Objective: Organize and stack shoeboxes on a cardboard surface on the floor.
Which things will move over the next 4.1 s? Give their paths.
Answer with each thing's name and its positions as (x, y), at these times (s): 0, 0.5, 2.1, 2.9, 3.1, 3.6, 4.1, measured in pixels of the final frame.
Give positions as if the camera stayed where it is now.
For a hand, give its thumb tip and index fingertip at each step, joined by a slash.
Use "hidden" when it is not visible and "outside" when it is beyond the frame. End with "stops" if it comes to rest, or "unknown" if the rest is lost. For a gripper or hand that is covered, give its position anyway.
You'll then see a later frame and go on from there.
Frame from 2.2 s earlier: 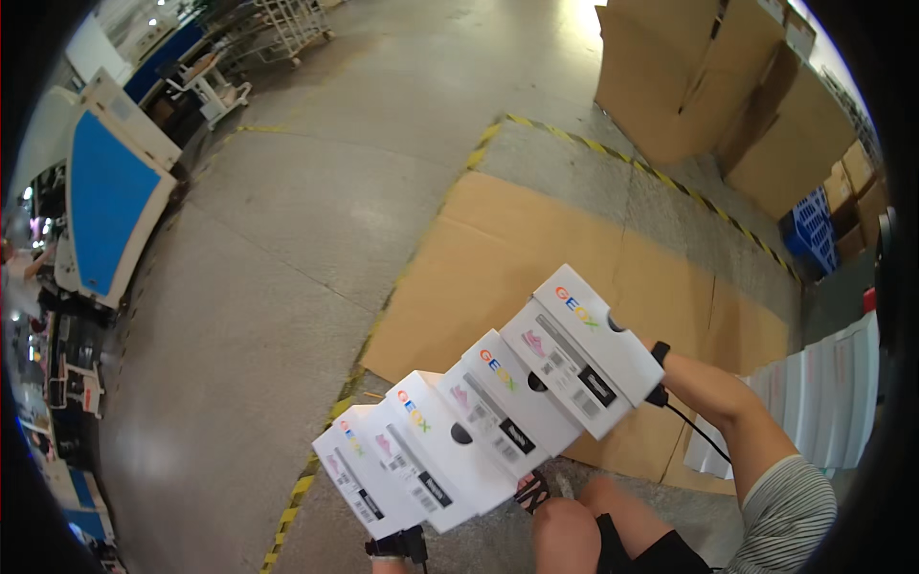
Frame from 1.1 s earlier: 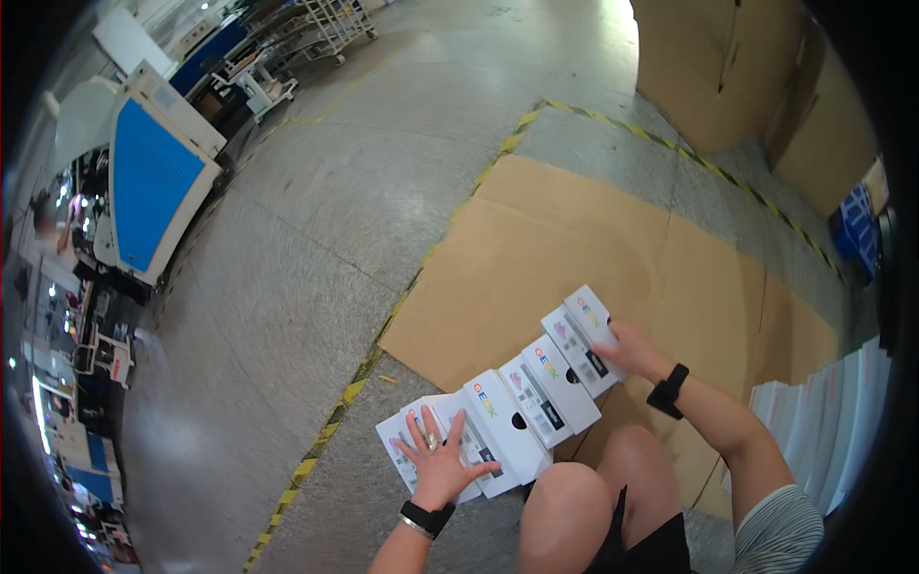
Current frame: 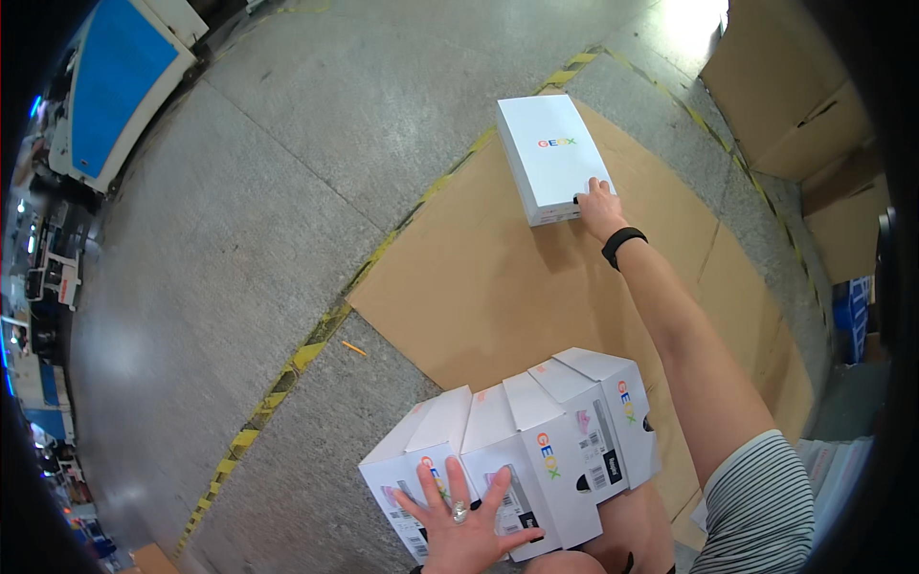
white GEOX shoebox: (553, 158) (581, 132) (564, 150) stops
white GEOX shoebox: (603, 420) (603, 420) (601, 404) (638, 50) (605, 99) (611, 97) (576, 98)
white GEOX shoebox: (531, 462) hidden (529, 434) (521, 454) (544, 449) (536, 453) (528, 457)
white GEOX shoebox: (419, 474) hidden (430, 450) (429, 466) (437, 462) (427, 464) (417, 467)
right hand: (587, 208)/(586, 203) (583, 182)/(585, 178) (628, 431)/(636, 407) (634, 123)/(646, 118) (598, 145)/(602, 140) (603, 134)/(605, 131) (554, 191)/(562, 165)

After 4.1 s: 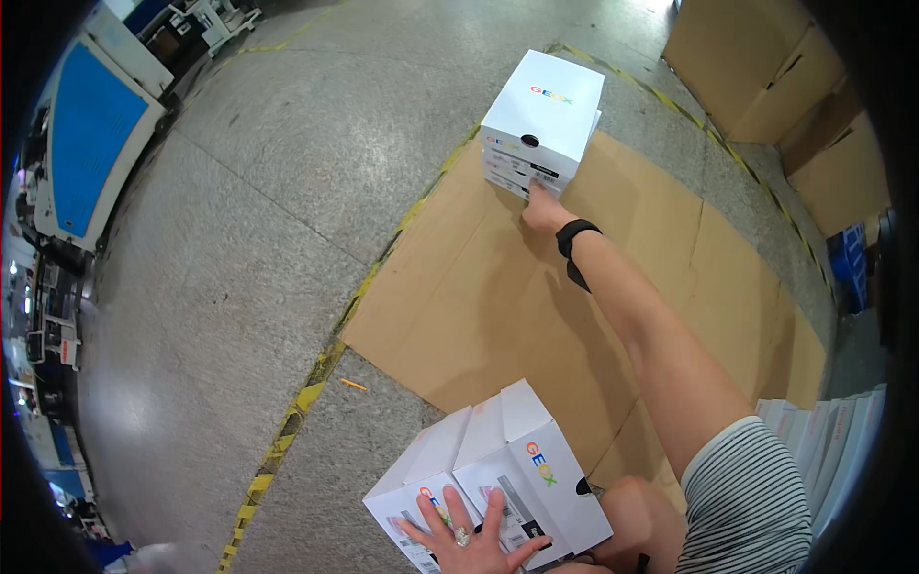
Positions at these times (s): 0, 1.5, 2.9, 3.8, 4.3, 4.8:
white GEOX shoebox: (541, 112) (569, 101) (435, 138) stops
white GEOX shoebox: (528, 474) (557, 465) hidden hidden hidden hidden
white GEOX shoebox: hidden hidden (796, 391) (760, 348) (592, 313) (568, 330)
white GEOX shoebox: hidden hidden (737, 399) (682, 415) (662, 339) (660, 379)
left hand: (547, 542)/(497, 490) (574, 534)/(530, 488) (642, 389)/(652, 335) (701, 355)/(700, 348) (538, 296)/(550, 296) (558, 317)/(561, 274)
right hand: (528, 207)/(533, 180) (549, 181)/(545, 165) (752, 493)/(747, 490) (762, 432)/(754, 410) (615, 367)/(610, 346) (613, 472)/(607, 469)

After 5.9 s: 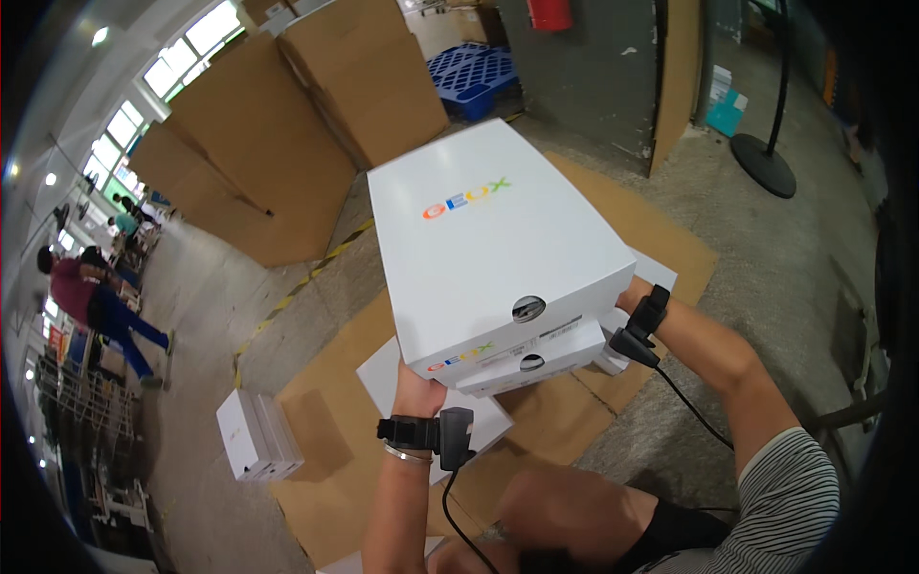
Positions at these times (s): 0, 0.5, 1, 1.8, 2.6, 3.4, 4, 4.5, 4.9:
white GEOX shoebox: hidden outside outside outside outside (312, 496) (334, 436) (299, 419) (292, 418)
pair of white GEOX shoeboxes: (495, 255) (566, 214) (673, 197) (619, 264) stops
left hand: (418, 328)/(440, 313) (486, 300)/(516, 287) (467, 384)/(435, 340) outside outside outside outside outside outside
right hand: (552, 268)/(541, 285) (609, 287)/(607, 298) (770, 354)/(766, 353) outside outside (319, 489)/(323, 477) (391, 448)/(383, 446) (340, 424)/(342, 422) (335, 428)/(327, 423)

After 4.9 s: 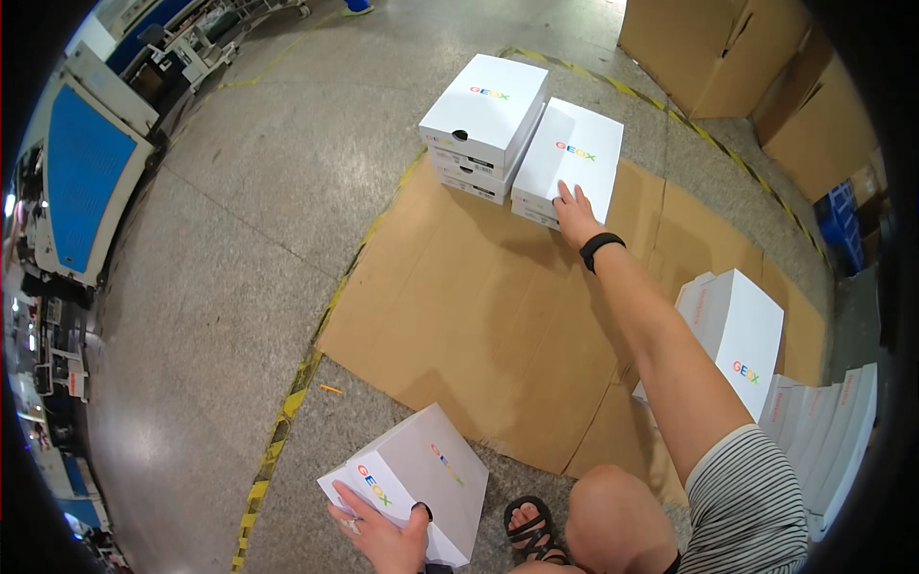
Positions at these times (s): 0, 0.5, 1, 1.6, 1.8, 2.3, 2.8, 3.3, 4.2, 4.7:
white GEOX shoebox: (406, 485) (417, 478) (410, 472) (414, 465) (407, 470) (429, 478) (430, 505) (433, 506) (439, 507) (428, 518)
white GEOX shoebox: (735, 344) (735, 344) (718, 356) (726, 322) (738, 315) (659, 392) (511, 454) stops
white GEOX shoebox: (681, 319) (681, 319) (681, 319) (681, 319) (681, 319) (681, 319) (681, 319) (704, 332) (602, 414) (593, 418)
left hand: (421, 512)/(335, 490) (415, 508)/(341, 477) (390, 493)/(320, 467) (381, 474)/(317, 451) (376, 473)/(311, 451) (389, 488)/(319, 454) (474, 492)/(382, 463) unknown
right hand: (567, 218)/(561, 203) (583, 260)/(571, 247) (691, 467)/(698, 423) (716, 401)/(719, 394) (733, 363)/(742, 355) (708, 372)/(699, 370) (647, 391)/(644, 388) (681, 401)/(682, 393) (640, 418)/(636, 397) (613, 427)/(616, 396)

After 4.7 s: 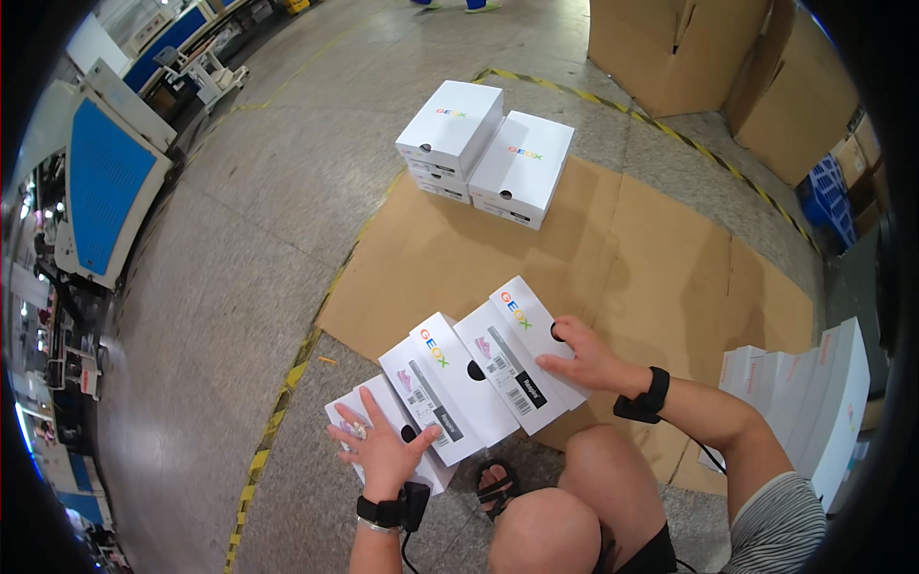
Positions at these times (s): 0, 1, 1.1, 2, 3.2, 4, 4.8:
right hand: (542, 362)/(549, 340) (555, 357)/(562, 336) (555, 357)/(562, 336) (554, 357)/(562, 339) (564, 190)/(572, 190) (538, 179)/(547, 179) (532, 178)/(544, 181)

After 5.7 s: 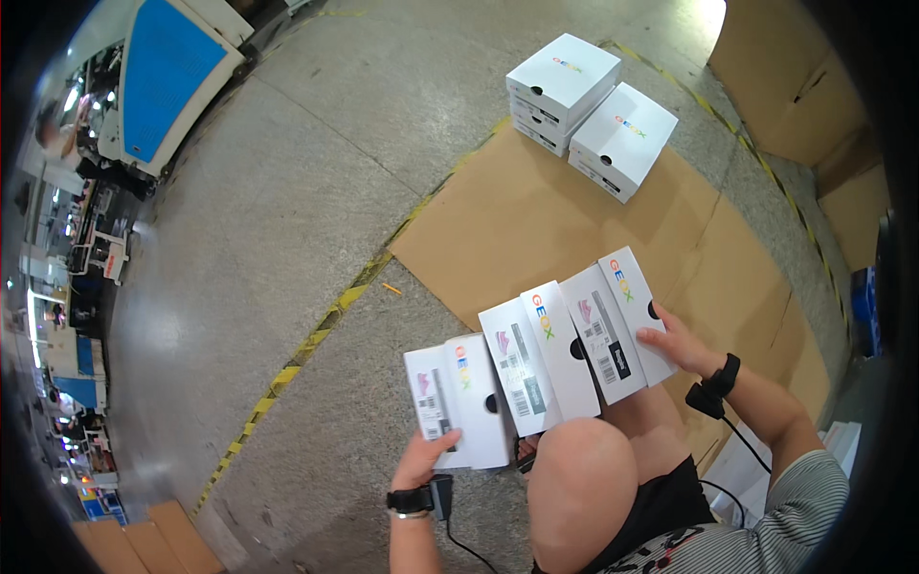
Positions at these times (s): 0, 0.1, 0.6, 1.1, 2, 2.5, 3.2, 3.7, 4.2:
white GEOX shoebox: (457, 402) (465, 400) (484, 376) (465, 267) (465, 267) (465, 267) hidden hidden hidden
white GEOX shoebox: (537, 357) (540, 355) (559, 336) (538, 290) (538, 290) (538, 290) (538, 290) hidden hidden
white GEOX shoebox: (617, 324) (616, 323) (625, 303) (497, 267) (496, 249) stops
pair of white GEOX shoeboxes: (827, 464) (827, 464) (827, 464) (827, 464) (827, 464) (766, 434) (776, 464) (740, 523) (744, 511)
left hand: (461, 433)/(450, 407) (476, 438)/(468, 410) (504, 429)/(497, 399) (410, 349)/(390, 315) (452, 302)/(423, 258) (462, 307)/(431, 263) (451, 300)/(422, 260) (406, 287)/(401, 248) (430, 304)/(404, 264)
right hand: (642, 329)/(632, 307) (643, 327)/(634, 306) (651, 309)/(642, 296) (517, 273)/(522, 261) (651, 421)/(647, 418) (696, 469)/(691, 462) (698, 468)/(698, 459) (659, 528)/(660, 521) (641, 482)/(642, 479)

